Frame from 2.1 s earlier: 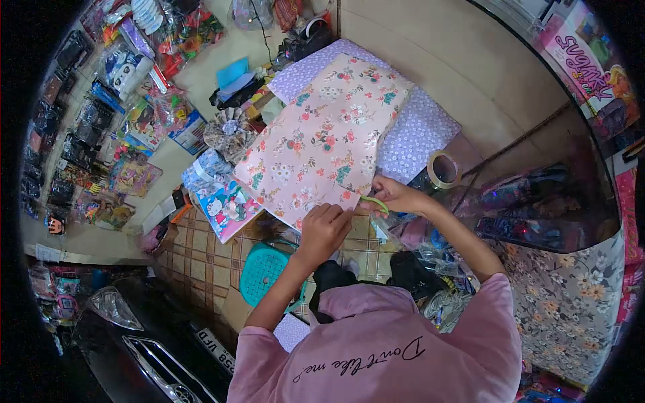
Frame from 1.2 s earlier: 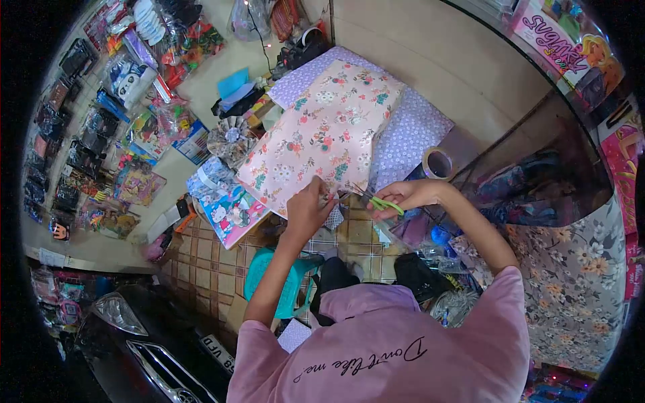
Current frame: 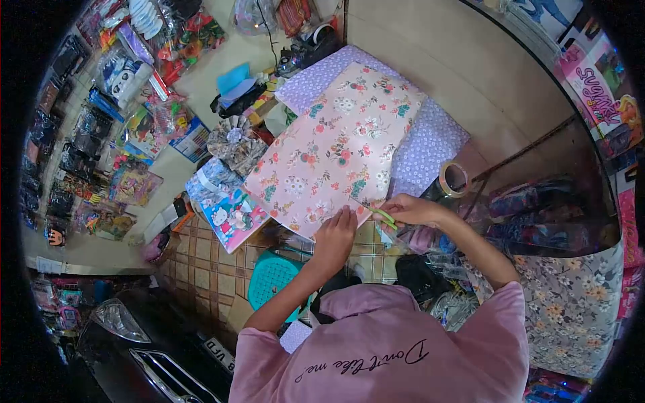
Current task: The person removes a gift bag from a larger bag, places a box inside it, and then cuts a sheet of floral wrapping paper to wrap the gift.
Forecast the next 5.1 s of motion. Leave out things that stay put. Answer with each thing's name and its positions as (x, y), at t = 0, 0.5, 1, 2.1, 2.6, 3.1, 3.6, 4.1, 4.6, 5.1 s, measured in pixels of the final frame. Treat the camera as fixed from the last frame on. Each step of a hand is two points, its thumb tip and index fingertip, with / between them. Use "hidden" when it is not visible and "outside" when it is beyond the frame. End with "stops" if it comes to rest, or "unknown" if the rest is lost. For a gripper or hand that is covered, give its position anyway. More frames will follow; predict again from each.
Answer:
green-handled scissors: (374, 212) (372, 214) (371, 210) (354, 201) (348, 198) (350, 201) (356, 202) (371, 215) (345, 210) (312, 198)
pink floral wrapping paper: (336, 148) (332, 149) (329, 152) (323, 152) (321, 151) (322, 147) (324, 149) (323, 145) (319, 140) (305, 136)
left hand: (346, 230)/(351, 213) (347, 233)/(351, 212) (347, 235)/(348, 213) (335, 235)/(341, 210) (333, 235)/(337, 213) (329, 229)/(335, 213) (313, 209)/(319, 207) (310, 209)/(316, 208) (296, 210)/(302, 204) (278, 218)/(290, 199)
right hand: (376, 217)/(377, 225) (369, 222)/(377, 205) (369, 215)/(382, 201) (348, 206)/(366, 206) (339, 203)/(361, 204) (346, 207)/(354, 209) (357, 203)/(360, 205) (383, 223)/(368, 213) (356, 211)/(352, 225) (311, 193)/(321, 212)

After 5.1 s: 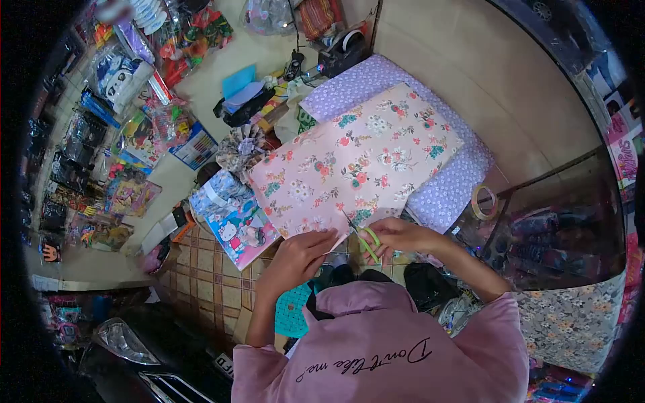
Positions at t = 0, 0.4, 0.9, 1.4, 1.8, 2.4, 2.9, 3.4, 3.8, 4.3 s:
green-handled scissors: (361, 235) (355, 226) (352, 221) (351, 224) (354, 226) (355, 225) (355, 221) (354, 222) (352, 218) (351, 216)
left hand: (323, 257)/(337, 237) (328, 259)/(342, 239) (331, 259)/(344, 237) (303, 185)/(285, 153) (309, 180)/(284, 148) (327, 211)/(309, 169) (358, 270)/(338, 214) (348, 264)/(344, 224) stops
right hand: (363, 232)/(367, 248) (358, 231)/(353, 232) (354, 229)/(351, 231) (351, 235)/(352, 233) (357, 236)/(372, 224) (357, 232)/(368, 225) (356, 231)/(369, 222) (354, 227)/(364, 217) (353, 226)/(363, 212) (351, 222)/(360, 211)

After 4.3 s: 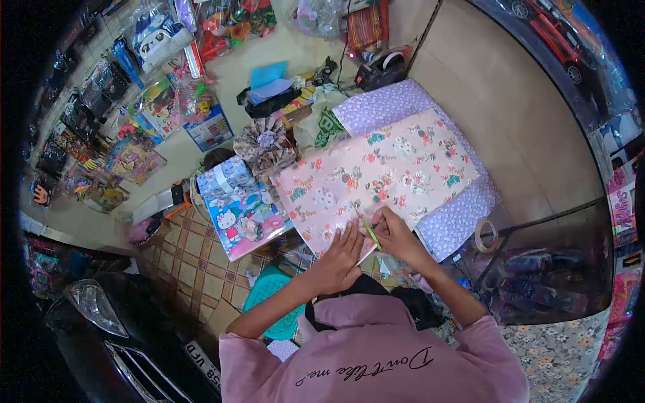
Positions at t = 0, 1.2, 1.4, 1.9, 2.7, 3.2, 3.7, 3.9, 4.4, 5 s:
green-handled scissors: (367, 227) (374, 227) (373, 228) (365, 220) (369, 214) (362, 209) (362, 204) (367, 212) (434, 233) (440, 196)
pink floral wrapping paper: (373, 180) (374, 177) (377, 177) (376, 176) (379, 172) (379, 170) (379, 170) (378, 175) (396, 179) (414, 164)
left hand: (358, 270)/(361, 232) (309, 244)/(309, 233) (310, 244)/(311, 235) (319, 253)/(324, 236) (327, 258)/(342, 231) (328, 259)/(339, 231) (330, 261)/(338, 236) (324, 265)/(329, 245) (340, 234)/(352, 231) (388, 207)/(392, 209)
right hand: (366, 232)/(376, 223) (378, 222)/(372, 234) (376, 224)/(371, 243) (361, 217)/(367, 234) (361, 214)/(365, 229) (357, 210)/(360, 224) (355, 207)/(359, 221) (362, 213)/(366, 231) (421, 228)/(448, 207) (432, 204)/(449, 189)

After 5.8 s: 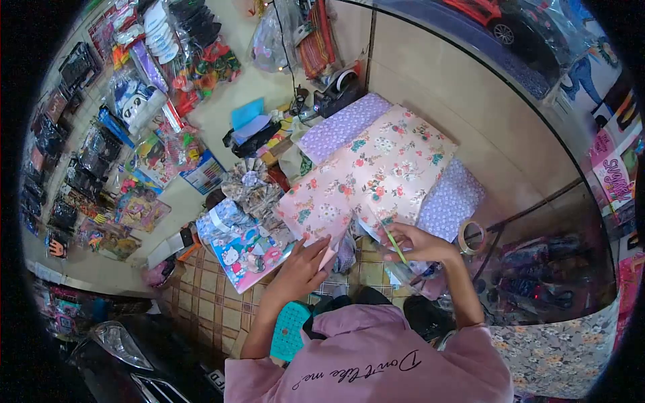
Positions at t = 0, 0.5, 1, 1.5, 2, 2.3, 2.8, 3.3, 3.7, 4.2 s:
green-handled scissors: (388, 234) (369, 235) (365, 233) (357, 206) (354, 213) (368, 209) (359, 226) (358, 223) (349, 216) (345, 216)
pink floral wrapping paper: (368, 179) (364, 181) (369, 178) (363, 185) (361, 192) stops
left hand: (324, 273)/(326, 250) (301, 252)/(300, 246) (294, 241)/(293, 232) (319, 233)/(314, 223) (320, 233)/(306, 230) (315, 231)/(308, 226) (305, 237)/(303, 231) (306, 237)/(303, 229) (308, 234)/(303, 223) (309, 233)/(301, 222)
right hand: (388, 259)/(381, 238) (371, 236)/(370, 248) (367, 238)/(362, 249) (358, 218)/(350, 206) (354, 223)/(348, 219) (370, 217)/(359, 218) (361, 220)/(364, 239) (354, 228)/(362, 238) (343, 219)/(356, 232) (341, 222)/(347, 231)

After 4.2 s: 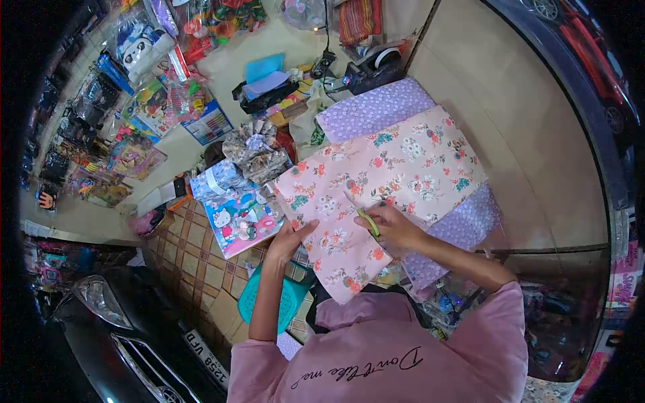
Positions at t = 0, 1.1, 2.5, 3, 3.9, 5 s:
green-handled scissors: (362, 215) (356, 213) (358, 207) (355, 205) (348, 201) (342, 201)
left hand: (317, 224)/(307, 206) (319, 227)/(314, 210) (320, 188)/(323, 171) stops
right hand: (357, 222)/(360, 229) (350, 217)/(370, 204) (349, 211)/(369, 198) (349, 212)/(367, 199) (342, 206)/(357, 199) (336, 206)/(352, 193)

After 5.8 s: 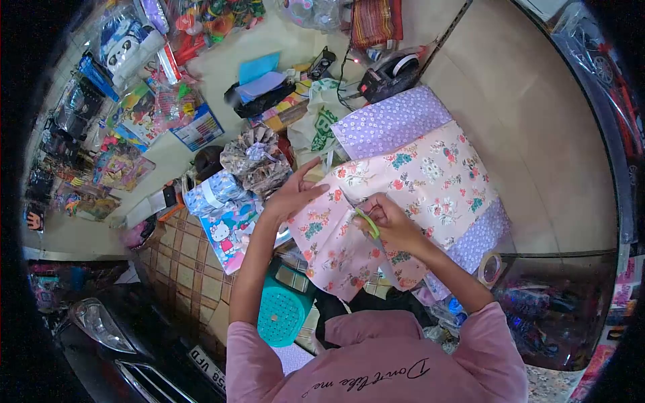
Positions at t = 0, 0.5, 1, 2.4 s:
green-handled scissors: (360, 215) (354, 209) (350, 203) (356, 212)
right hand: (358, 224)/(367, 214) (350, 219)/(365, 213) (346, 213)/(359, 207) (349, 219)/(356, 218)

